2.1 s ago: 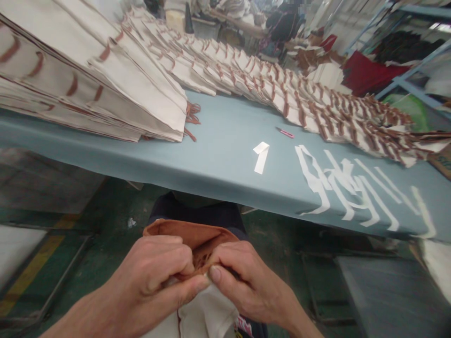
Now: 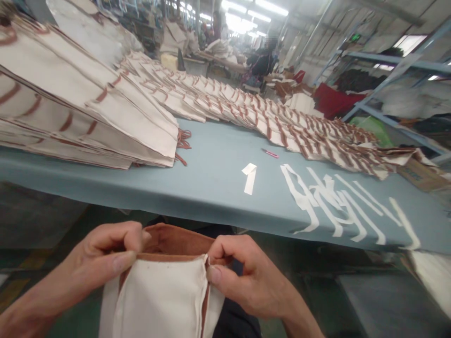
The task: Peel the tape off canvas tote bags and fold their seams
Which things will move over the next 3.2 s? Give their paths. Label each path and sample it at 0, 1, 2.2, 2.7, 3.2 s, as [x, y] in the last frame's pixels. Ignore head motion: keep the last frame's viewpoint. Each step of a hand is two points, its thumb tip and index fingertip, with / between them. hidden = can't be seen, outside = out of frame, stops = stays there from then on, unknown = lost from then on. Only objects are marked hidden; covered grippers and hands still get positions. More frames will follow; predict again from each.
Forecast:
cream canvas tote bag with brown lining: [163, 291] [179, 307] [188, 304] [193, 311] [182, 317]
left hand: [140, 244]/[123, 270] [178, 280]/[169, 298] [171, 292]/[194, 279] [168, 296]/[200, 272] [190, 286]/[170, 310]
right hand: [204, 274]/[218, 283] [184, 290]/[198, 300] [186, 280]/[201, 286] [192, 277]/[208, 286] [190, 297]/[198, 314]

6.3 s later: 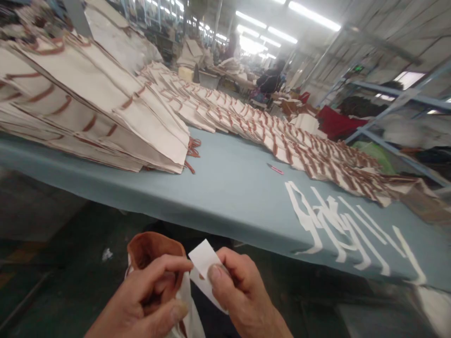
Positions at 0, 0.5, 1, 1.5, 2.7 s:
cream canvas tote bag with brown lining: [163, 277] [168, 325] [172, 321] [173, 315] [177, 300]
white tape strip: [207, 265] [195, 308] [197, 296] [195, 291] [209, 285]
left hand: [184, 297]/[187, 280] [190, 291]/[170, 329] [197, 284]/[171, 313] [191, 275]/[171, 305] [179, 260]/[158, 302]
right hand: [204, 270]/[204, 286] [195, 320]/outside [199, 295]/[208, 322] [198, 292]/[208, 317] [211, 288]/[215, 311]

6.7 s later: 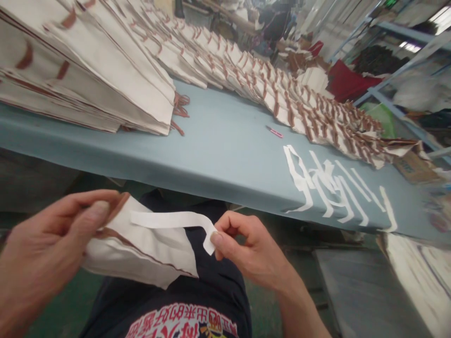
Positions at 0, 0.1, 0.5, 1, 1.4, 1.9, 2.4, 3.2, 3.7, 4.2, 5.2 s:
cream canvas tote bag with brown lining: hidden hidden [181, 262] [161, 260] [158, 253] [160, 242] [153, 239] [143, 241] [135, 260] [130, 244] [148, 255]
white tape strip: [182, 220] [193, 230] [210, 259] [186, 228] [186, 234] [176, 244] [175, 244] [168, 251] [171, 250] [169, 247] [187, 237]
right hand: [207, 235]/[216, 250] [204, 241]/[215, 255] [208, 253]/[225, 263] [218, 197]/[208, 221] [182, 233]/[181, 246] [181, 240]/[177, 235] [179, 241]/[173, 238] [166, 240]/[183, 258] [178, 243]/[180, 262] [172, 242]/[175, 260] [171, 241]/[187, 258]

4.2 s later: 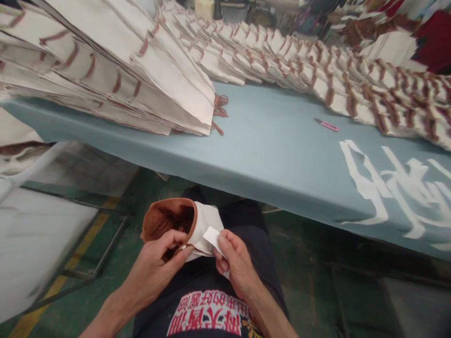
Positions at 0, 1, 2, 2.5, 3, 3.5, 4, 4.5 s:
cream canvas tote bag with brown lining: [182, 230] [203, 243] [202, 242] [205, 245] [208, 230] [206, 233] [203, 237] [203, 243]
white tape strip: [214, 238] [236, 232] [221, 239] [223, 238] [227, 237] [222, 246] [218, 238] [216, 240]
left hand: [190, 245]/[189, 249] [210, 223]/[204, 246] [219, 221]/[212, 247] [222, 221]/[211, 241] [226, 236]/[219, 237] [222, 233]/[214, 244] [219, 232]/[211, 241] [216, 229]/[209, 245]
right hand: [218, 234]/[218, 251] [223, 234]/[235, 253] [225, 238]/[230, 253] [224, 236]/[229, 251] [226, 236]/[229, 250] [221, 235]/[227, 251] [214, 237]/[224, 255] [217, 237]/[225, 255]

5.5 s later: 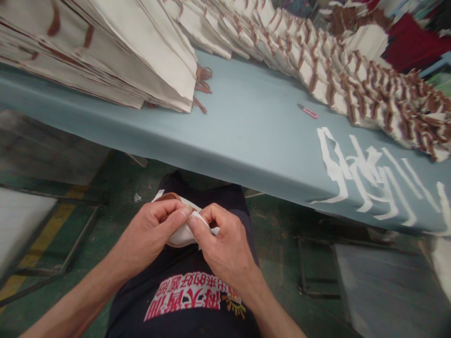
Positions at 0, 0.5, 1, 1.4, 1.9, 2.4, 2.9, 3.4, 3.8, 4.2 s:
cream canvas tote bag with brown lining: [182, 225] [180, 226] [180, 229] [180, 230] [180, 231] [180, 232] [180, 227] [179, 224] [176, 219] [174, 219]
left hand: [200, 212]/[192, 231] [198, 216]/[185, 233] [198, 218]/[187, 233] [201, 218]/[187, 235] [200, 221]/[183, 238] [198, 220]/[186, 238] [199, 231]/[188, 239] [191, 231]/[191, 231] [189, 228]/[192, 232] [190, 227]/[190, 236]
right hand: [190, 217]/[203, 236] [192, 220]/[201, 236] [192, 224]/[202, 239] [194, 226]/[204, 240] [192, 231]/[204, 244] [192, 230]/[204, 242] [191, 229]/[204, 240] stops

